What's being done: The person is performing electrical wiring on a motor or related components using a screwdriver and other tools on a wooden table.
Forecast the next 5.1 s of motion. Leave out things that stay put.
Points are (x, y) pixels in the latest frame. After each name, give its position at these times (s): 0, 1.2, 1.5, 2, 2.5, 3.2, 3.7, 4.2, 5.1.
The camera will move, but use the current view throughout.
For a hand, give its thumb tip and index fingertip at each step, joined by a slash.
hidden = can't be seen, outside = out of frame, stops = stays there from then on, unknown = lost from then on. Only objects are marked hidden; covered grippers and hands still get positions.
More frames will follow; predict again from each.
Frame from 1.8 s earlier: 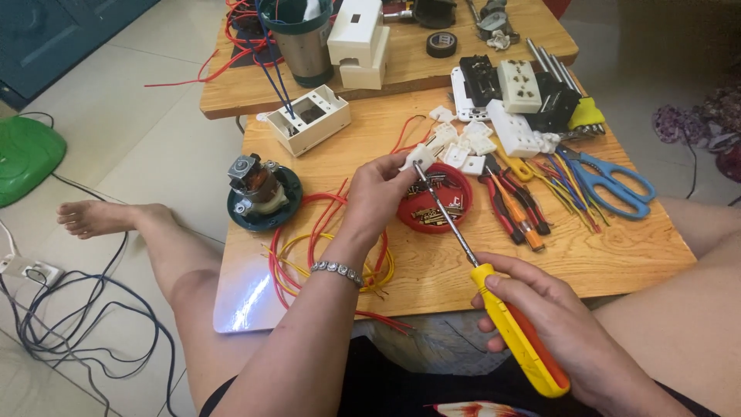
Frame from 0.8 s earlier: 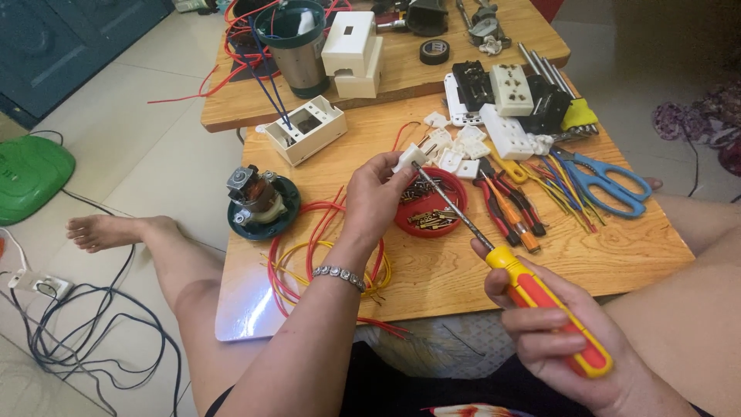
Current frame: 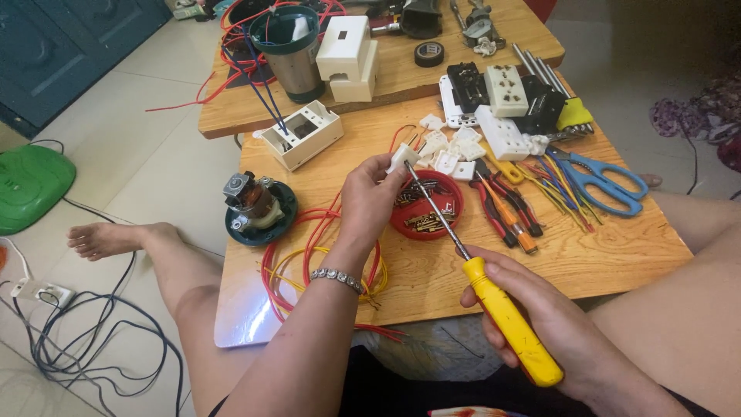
large yellow and red screwdriver: (491, 290) (511, 278) (504, 283) (494, 289) (482, 315) (492, 314) (492, 314) (487, 314) (503, 317)
white plug body: (403, 159) (401, 158) (400, 162) (394, 168) (401, 178) (405, 183) (406, 182) (409, 188) (421, 195)
metal plug pins: (417, 142) (414, 140) (413, 145) (407, 154) (419, 166) (424, 174) (425, 174) (427, 178) (439, 186)
left hand: (402, 172)/(400, 162) (399, 170)/(398, 159) (397, 174)/(394, 160) (391, 182)/(390, 167) (395, 190)/(393, 172) (399, 197)/(399, 179) (402, 197)/(398, 180) (406, 203)/(406, 185) (418, 210)/(419, 192)
right hand: (498, 266)/(470, 254) (523, 254)/(468, 241) (509, 256)/(463, 245) (486, 258)/(452, 252) (476, 276)/(441, 300) (462, 285)/(473, 301) (457, 247)/(439, 266) (445, 257)/(443, 259) (445, 230)/(437, 244)

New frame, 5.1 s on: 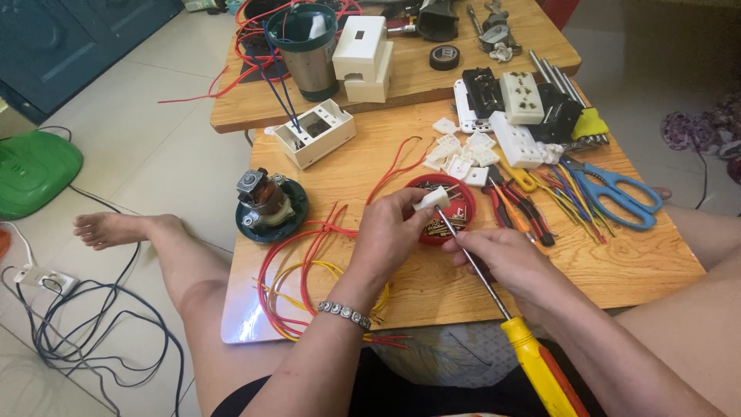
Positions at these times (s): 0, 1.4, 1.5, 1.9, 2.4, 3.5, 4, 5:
large yellow and red screwdriver: (514, 327) (549, 333) (550, 333) (555, 333) (553, 332) (493, 289) (491, 239) (483, 243)
white plug body: (434, 200) (440, 214) (439, 212) (437, 208) (435, 199) (388, 176) (398, 164) (412, 174)
metal plug pins: (453, 192) (457, 208) (457, 206) (455, 200) hidden (400, 160) (412, 146) (423, 159)
left hand: (432, 215)/(432, 197) (433, 224)/(433, 216) (430, 220)/(432, 214) (432, 220)/(430, 208) (418, 210)/(435, 192) (387, 191)/(377, 176) (392, 177)/(389, 158) (413, 189)/(412, 174)
right hand: (458, 236)/(448, 250) (470, 239)/(477, 245) (473, 240)/(479, 248) (478, 239)/(483, 246) (481, 239)/(485, 244) (487, 240)/(485, 213) (493, 189)/(495, 170) (465, 188)/(473, 169)

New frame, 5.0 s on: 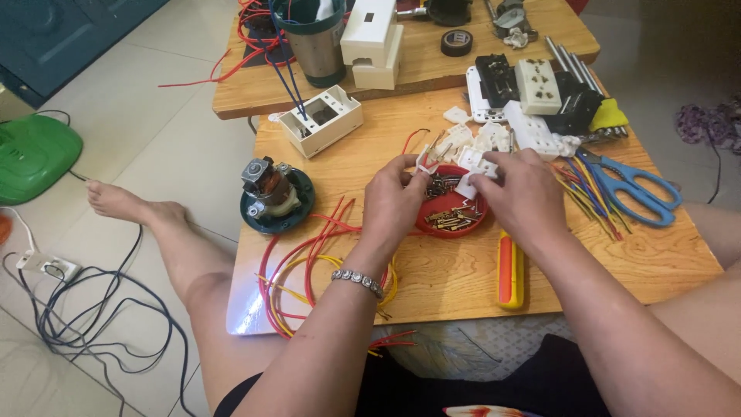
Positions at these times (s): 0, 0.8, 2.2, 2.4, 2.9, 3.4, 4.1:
white plug body: (424, 164) (424, 163) (427, 168) (426, 169) (426, 171) (424, 175) (427, 180)
small orange screwdriver: (535, 232) (535, 232) (549, 220) hidden hidden hidden hidden
left hand: (425, 179)/(424, 164) (420, 174)/(415, 166) (425, 191)/(432, 146) (428, 190)/(430, 145) (429, 190)/(430, 144) (432, 194)/(428, 142) (428, 200)/(435, 151)
right hand: (478, 180)/(487, 160) (553, 189)/(555, 187) (544, 187)/(557, 199) (476, 188)/(468, 165) (444, 196)/(439, 170) (442, 199)/(425, 169) (450, 203)/(440, 180)

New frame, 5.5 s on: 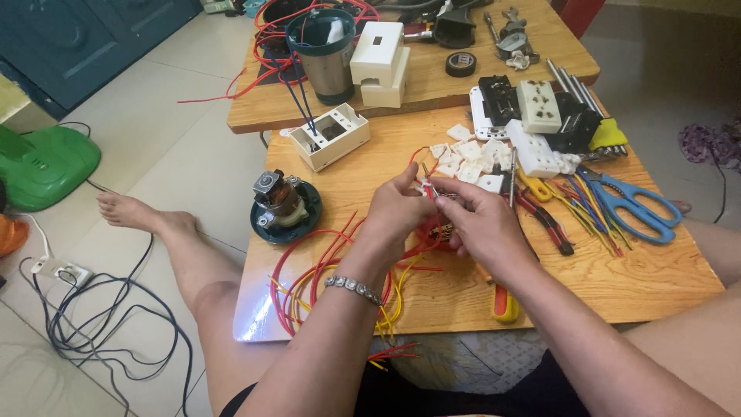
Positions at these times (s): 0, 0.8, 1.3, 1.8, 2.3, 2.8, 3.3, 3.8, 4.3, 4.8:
large yellow and red screwdriver: (506, 301) (506, 301) (506, 301) (506, 301) (506, 301) (506, 301) (506, 301) (506, 301) (521, 243) (551, 260)
white plug body: (426, 189) (428, 187) (420, 184) (442, 193) (449, 194) hidden hidden hidden hidden hidden
metal plug pins: (424, 170) (428, 166) (427, 162) (450, 174) (452, 182) (427, 164) (415, 162) (414, 169) (405, 167) (408, 175)
small orange screwdriver: (483, 271) hidden hidden (514, 220) (500, 219) (511, 199) (538, 192) (554, 213) (568, 218) (568, 218)
left hand: (435, 213)/(412, 166) (442, 209)/(419, 167) (428, 205)/(410, 156) (432, 223)/(449, 157) (454, 209)/(451, 173) (426, 184)/(434, 164) (420, 174)/(420, 166) (414, 175)/(415, 177) (405, 177)/(410, 174) (404, 184)/(412, 188)
right hand: (443, 203)/(435, 186) (460, 199)/(454, 180) (497, 228)/(481, 216) (482, 184)/(478, 182) (463, 195)/(465, 192) (483, 177)/(487, 179) (532, 171)/(519, 176) (545, 208)/(561, 185) (478, 260)/(525, 245) (541, 271)/(532, 245)

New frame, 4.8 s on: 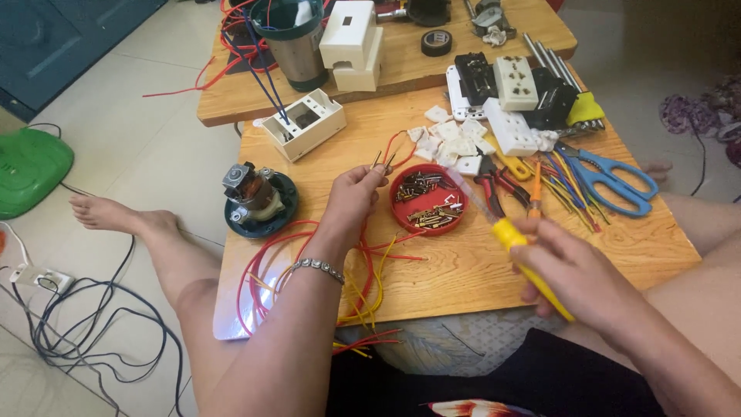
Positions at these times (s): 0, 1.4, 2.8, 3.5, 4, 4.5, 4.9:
large yellow and red screwdriver: (512, 241) (490, 268) (480, 261) (480, 262) (497, 280) (490, 310) (490, 301)
left hand: (379, 170)/(389, 174) (381, 173)/(389, 180) (375, 170)/(381, 179) (378, 168)/(387, 177) (393, 180)/(401, 192) (400, 175)/(406, 182) (397, 175)/(404, 181)
right hand: (517, 252)/(509, 226) (505, 275)/(496, 263) (494, 281)/(489, 259) (476, 296)/(486, 261) (477, 283)/(473, 282) (472, 288)/(457, 289) (473, 300)/(466, 271)

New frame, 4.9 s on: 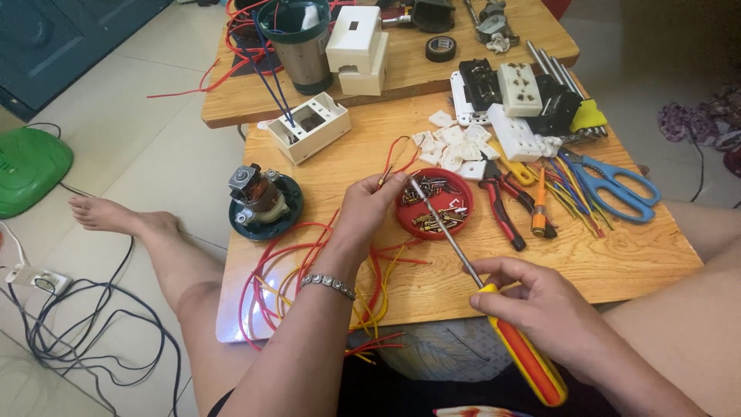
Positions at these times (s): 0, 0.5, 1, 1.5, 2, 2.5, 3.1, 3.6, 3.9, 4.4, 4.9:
large yellow and red screwdriver: (496, 306) (495, 306) (495, 303) (493, 305) (486, 308) (483, 302) (482, 305) (491, 297) (531, 266) (525, 271) (505, 273)
metal plug pins: (395, 174) (392, 169) (396, 167) (397, 166) (397, 167) (393, 167) (389, 171) (379, 168) (416, 190) (444, 188) hidden
left hand: (401, 179)/(408, 185) (394, 168)/(406, 179) (396, 168)/(401, 186) (398, 169)/(403, 186) (396, 169)/(403, 186) (393, 168)/(400, 183) (390, 170)/(397, 184) (385, 173)/(391, 179) (431, 194)/(425, 199) (451, 212)/(450, 179) (409, 186)/(412, 175)
right hand: (477, 304)/(469, 276) (479, 301)/(470, 277) (480, 299)/(471, 277) (496, 280)/(470, 266) (486, 277)/(458, 289) (484, 281)/(458, 299) (484, 288)/(466, 304) (481, 286)/(474, 308) (534, 252)/(510, 259) (525, 256)/(500, 264) (505, 262)/(482, 265)

